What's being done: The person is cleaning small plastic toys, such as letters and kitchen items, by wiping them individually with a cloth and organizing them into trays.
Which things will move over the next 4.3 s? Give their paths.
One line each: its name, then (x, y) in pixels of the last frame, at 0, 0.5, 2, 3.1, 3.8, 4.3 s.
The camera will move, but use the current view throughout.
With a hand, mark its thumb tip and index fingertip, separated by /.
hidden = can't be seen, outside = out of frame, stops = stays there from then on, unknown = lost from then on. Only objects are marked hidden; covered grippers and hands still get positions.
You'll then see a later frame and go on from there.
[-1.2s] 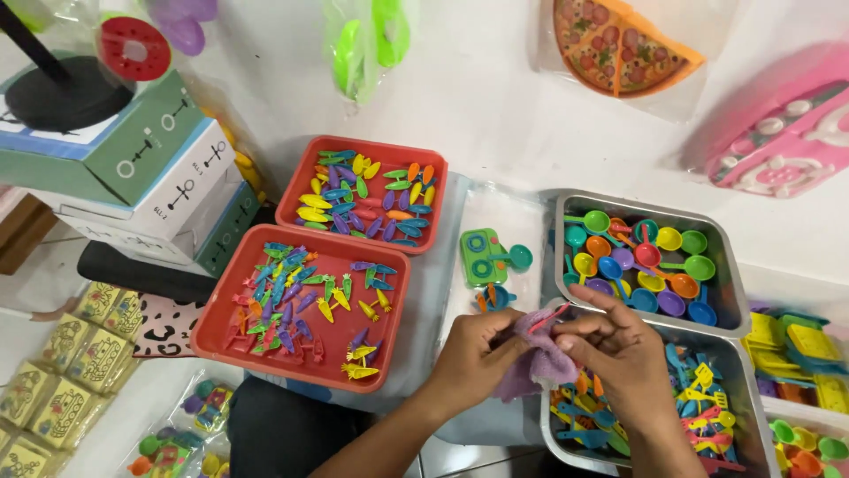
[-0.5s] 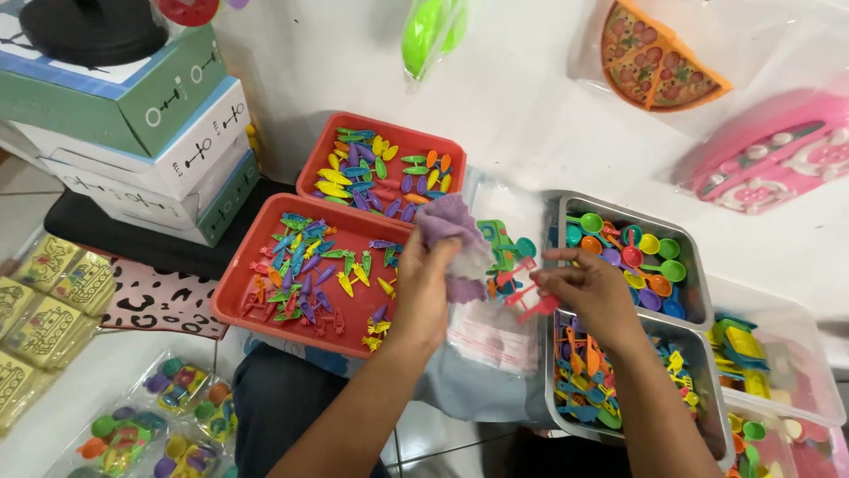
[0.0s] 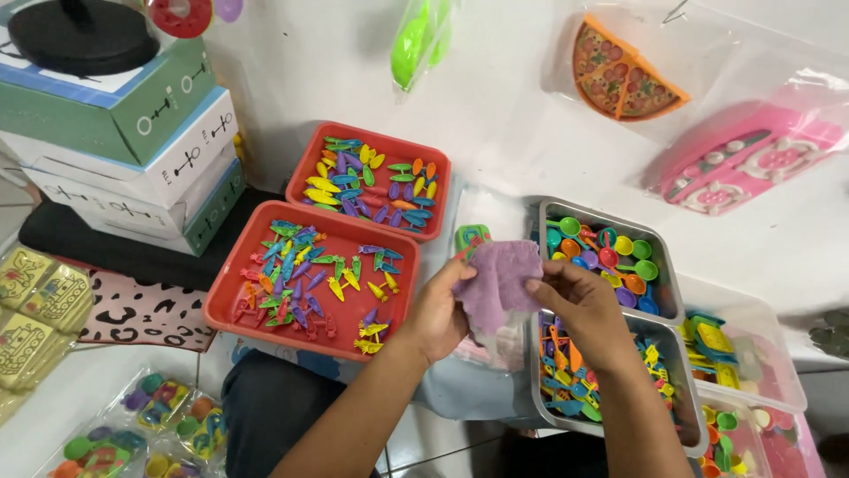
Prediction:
purple cloth: (500, 283) (531, 342) (525, 337) (556, 347) (600, 230) (551, 207)
small red plastic toy piece: (498, 275) (484, 257) stops
left hand: (473, 264)/(489, 259) (529, 322)/(530, 312) (553, 318)/(554, 310) (544, 342)/(524, 353) (479, 296)/(473, 262) (449, 317)/(456, 305)
right hand: (530, 285)/(527, 272) (550, 330)/(545, 298) (536, 315)/(536, 308) (572, 344)/(575, 334) (606, 223)/(612, 211) (519, 260)/(525, 232)

